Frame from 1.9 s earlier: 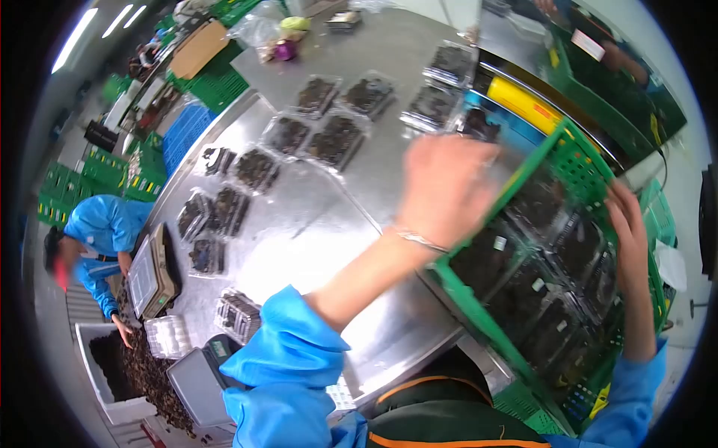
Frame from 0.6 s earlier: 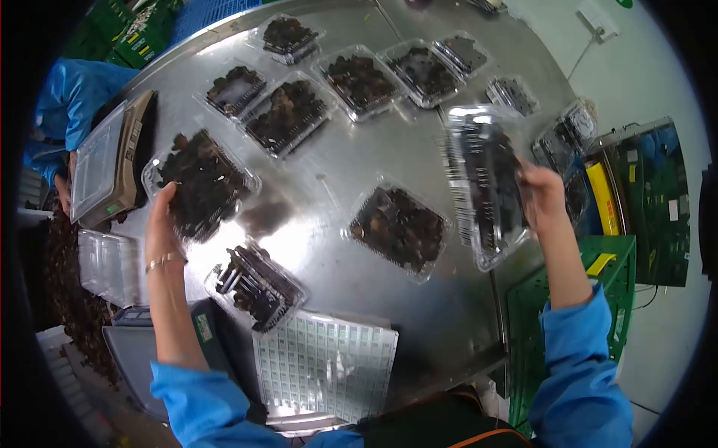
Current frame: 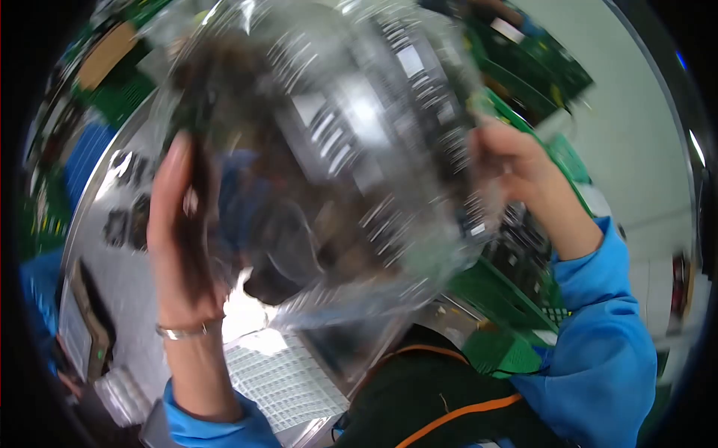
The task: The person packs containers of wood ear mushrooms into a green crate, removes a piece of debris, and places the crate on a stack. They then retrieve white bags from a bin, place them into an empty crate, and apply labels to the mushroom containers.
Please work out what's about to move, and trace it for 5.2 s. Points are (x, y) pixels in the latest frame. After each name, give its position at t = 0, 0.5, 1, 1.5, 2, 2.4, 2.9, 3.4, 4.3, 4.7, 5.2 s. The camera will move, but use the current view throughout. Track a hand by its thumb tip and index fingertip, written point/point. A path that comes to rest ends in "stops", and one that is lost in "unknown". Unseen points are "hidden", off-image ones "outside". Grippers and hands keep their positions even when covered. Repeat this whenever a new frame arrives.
clear clamshell box of mushrooms: (195, 342) (195, 342) (195, 342) (195, 342) (200, 284) (204, 284) (435, 203) (564, 203) (489, 205) (447, 207) (441, 208)
clear clamshell box of mushrooms: (303, 179) (467, 217) (485, 247) stops
clear clamshell box of mushrooms: (432, 123) (530, 269) (508, 283) (547, 304) stops
clear clamshell box of mushrooms: (188, 148) (188, 148) (188, 148) (188, 148) (188, 148) (187, 149) (582, 234) (563, 243) (558, 249) stops
left hand: (172, 153)/(213, 124) (493, 190)/(480, 194) (364, 141)/(342, 118) (190, 284)/(173, 279) (191, 307)/(180, 314) (193, 312)/(189, 305) (427, 269)/(388, 204) (583, 230)/(556, 189) (511, 234)/(515, 225) (478, 240)/(464, 222) (510, 267)/(512, 249)
right hand: (495, 132)/(461, 133) (559, 273)/(539, 272) (535, 294)/(541, 309) (406, 122)/(401, 132) (187, 168)/(204, 174) (177, 143)/(187, 141) (609, 206)/(601, 193) (585, 226)/(586, 215) (577, 265)/(575, 256) (534, 241)/(528, 230) (524, 241)/(517, 226)

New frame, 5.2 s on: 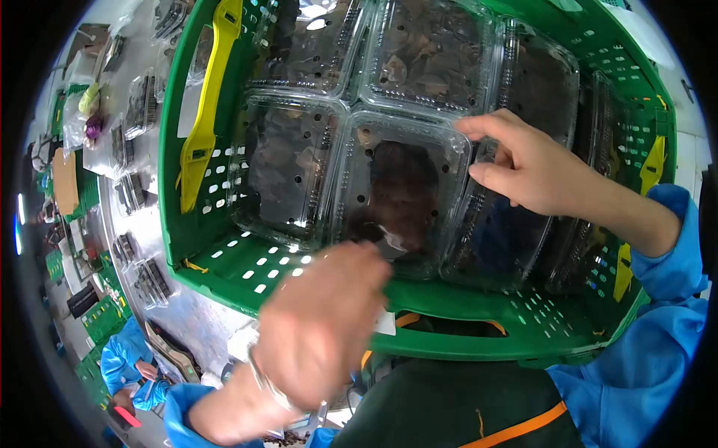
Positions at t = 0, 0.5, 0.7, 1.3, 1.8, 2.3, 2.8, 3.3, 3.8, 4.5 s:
clear clamshell box of mushrooms: (289, 168) (289, 168) (289, 168) (289, 168) (281, 166) (437, 178) (468, 199) (465, 213) (466, 217) (440, 200)
left hand: (375, 305)/(380, 260) (400, 400)/(415, 379) (358, 394)/(370, 382) (311, 223)/(274, 146) (307, 221)/(223, 151) (436, 286)/(441, 203) (432, 234)/(411, 146) (440, 249)/(411, 190) (445, 259)/(413, 212) (497, 416)/(518, 382)
right hand: (481, 171)/(463, 131) (478, 171)/(462, 136) (457, 150)/(436, 114) (332, 110)/(340, 108) (285, 132)/(315, 123) (545, 202)/(527, 190) (549, 217)/(542, 169) (544, 220)/(541, 179) (544, 215)/(543, 185) (519, 233)/(504, 228)

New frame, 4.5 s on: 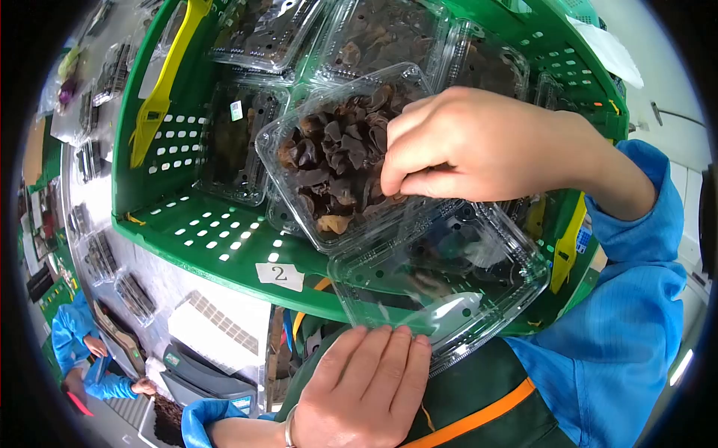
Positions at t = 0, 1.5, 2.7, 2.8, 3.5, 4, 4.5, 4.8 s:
clear clamshell box of mushrooms: (346, 159) (353, 140) stops
piece of wood ear mushroom: hidden (351, 220) (384, 189) (398, 184) (392, 192) (382, 183) (386, 180) (395, 179)
left hand: (407, 386)/(423, 346) (339, 241)/(346, 200) (344, 216)/(325, 186) (368, 219)/(364, 186) (384, 214)/(381, 190) (375, 205)/(376, 185) (371, 198)/(372, 181) (374, 192)/(371, 180)
right hand: (416, 188)/(403, 185) (393, 225)/(372, 213) (428, 174)/(415, 161) (422, 175)/(415, 160) (403, 188)/(393, 178) (401, 187)/(387, 168) (404, 165)/(379, 157) (415, 143)/(386, 146)

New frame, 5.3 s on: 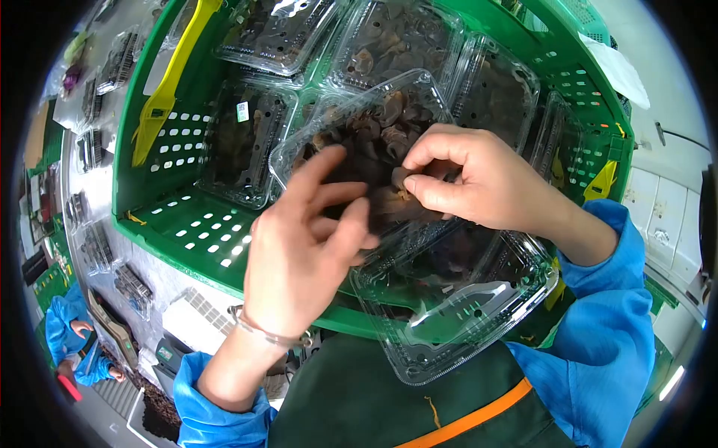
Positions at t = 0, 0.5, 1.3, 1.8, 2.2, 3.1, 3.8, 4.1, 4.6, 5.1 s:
clear clamshell box of mushrooms: (363, 153) (376, 164) (392, 189) (395, 167) (230, 138) hidden hidden hidden hidden (226, 139)
sheet of green and white labels: (196, 319) (196, 319) (196, 319) (196, 319) (196, 319) (196, 357) (199, 418) (190, 433) (197, 420) (227, 441)
left hand: (365, 214)/(353, 181) (412, 368)/(455, 337) (299, 241)/(302, 202) (297, 243)/(303, 187) (99, 254)/(90, 197) (167, 349)/(156, 347) (178, 423)/(164, 410) (165, 439)/(138, 419) outside outside
right hand: (413, 190)/(409, 171) (521, 240)/(501, 160) (405, 96)/(394, 99) (389, 55)/(388, 77) (188, 21)/(205, 33) (203, 342)/(185, 322) (189, 436)/(178, 424) outside outside outside

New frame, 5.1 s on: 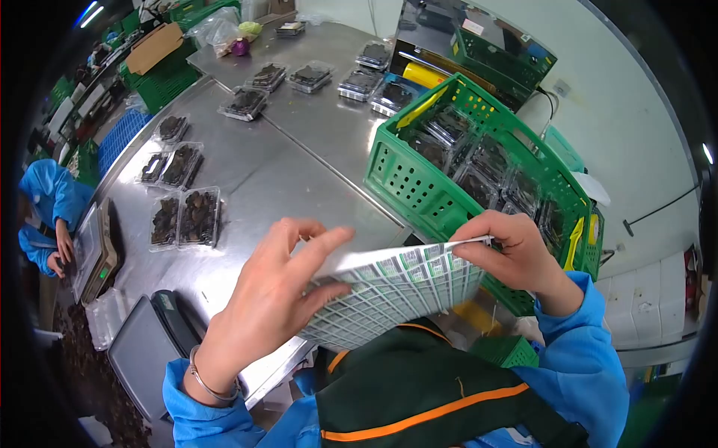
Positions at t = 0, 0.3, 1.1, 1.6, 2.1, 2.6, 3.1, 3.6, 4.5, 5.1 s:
sheet of green and white labels: (387, 291) (402, 278) (397, 246) (392, 247) (321, 282) (273, 325) (267, 273) (276, 264) (265, 318) (351, 239)
left hand: (341, 285)/(352, 253) (357, 266)/(364, 234) (423, 171)/(420, 161) (434, 158)/(429, 156) (340, 184)/(337, 184) (270, 259)/(269, 260) (274, 202)/(278, 212) (309, 177)/(307, 180) (347, 187)/(344, 182) (376, 126)/(376, 117)
right hand: (460, 256)/(455, 243) (474, 237)/(470, 227) (442, 194)/(437, 161) (453, 161)/(454, 150) (465, 107)/(466, 115) (480, 185)/(479, 182) (545, 218)/(545, 208) (572, 213)/(572, 205) (549, 176)/(543, 162) (414, 128)/(395, 115)

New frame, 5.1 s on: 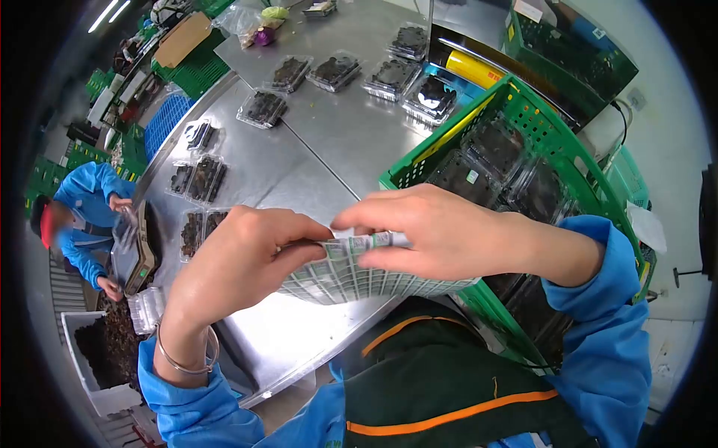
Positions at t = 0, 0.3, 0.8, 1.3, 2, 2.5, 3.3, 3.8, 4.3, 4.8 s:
clear clamshell box of mushrooms: (217, 224) (217, 224) (217, 224) (217, 224) (217, 224) (217, 224) (222, 225) (296, 154) (505, 137) (505, 137)
clear clamshell box of mushrooms: (192, 233) (192, 233) (192, 233) (192, 233) (192, 233) (192, 233) (192, 233) (196, 227) (203, 205) (583, 196)
sheet of green and white labels: (365, 272) (351, 278) (342, 272) (309, 293) (295, 282) stops
left hand: (317, 256)/(322, 236) (301, 247)/(305, 222) (288, 238)/(316, 187) (270, 238)/(295, 190) (198, 261)/(199, 244) (214, 279)/(211, 266) (192, 242)/(191, 241) (190, 226)/(173, 227) (188, 213)/(194, 210) (400, 101)/(391, 70)
right hand: (372, 258)/(350, 232) (342, 246)/(331, 224) (342, 235)/(329, 224) (359, 266)/(347, 254) (556, 183)/(557, 180) (514, 130)/(510, 114) (191, 213)/(178, 204) (284, 138)/(288, 125) (554, 149)/(563, 149) (609, 190)/(595, 182)

